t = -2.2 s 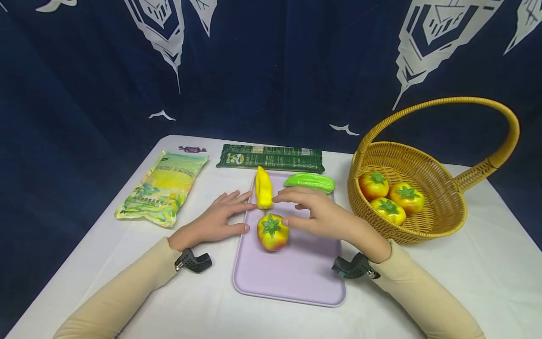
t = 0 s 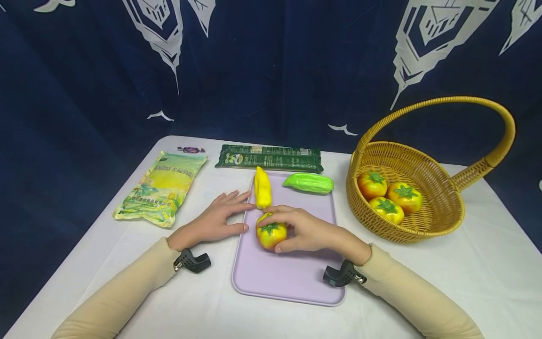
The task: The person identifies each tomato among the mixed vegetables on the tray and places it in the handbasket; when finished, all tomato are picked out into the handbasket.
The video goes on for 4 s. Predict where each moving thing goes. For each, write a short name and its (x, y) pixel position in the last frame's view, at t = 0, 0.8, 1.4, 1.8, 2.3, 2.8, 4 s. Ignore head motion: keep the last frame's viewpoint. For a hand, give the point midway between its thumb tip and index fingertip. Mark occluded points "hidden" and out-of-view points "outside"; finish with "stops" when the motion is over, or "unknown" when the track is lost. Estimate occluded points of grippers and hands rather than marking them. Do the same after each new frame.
yellow-red tomato: (272, 233) (272, 233) (305, 213) (338, 208) (387, 205) (413, 205) (421, 211)
right hand: (273, 238) (273, 238) (306, 218) (340, 211) (391, 206) (417, 203) (422, 209)

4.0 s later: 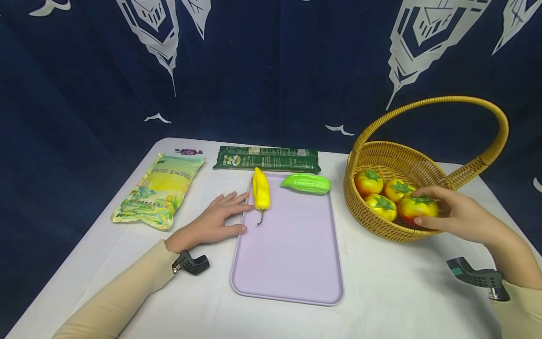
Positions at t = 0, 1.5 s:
right hand: (419, 208) (409, 212)

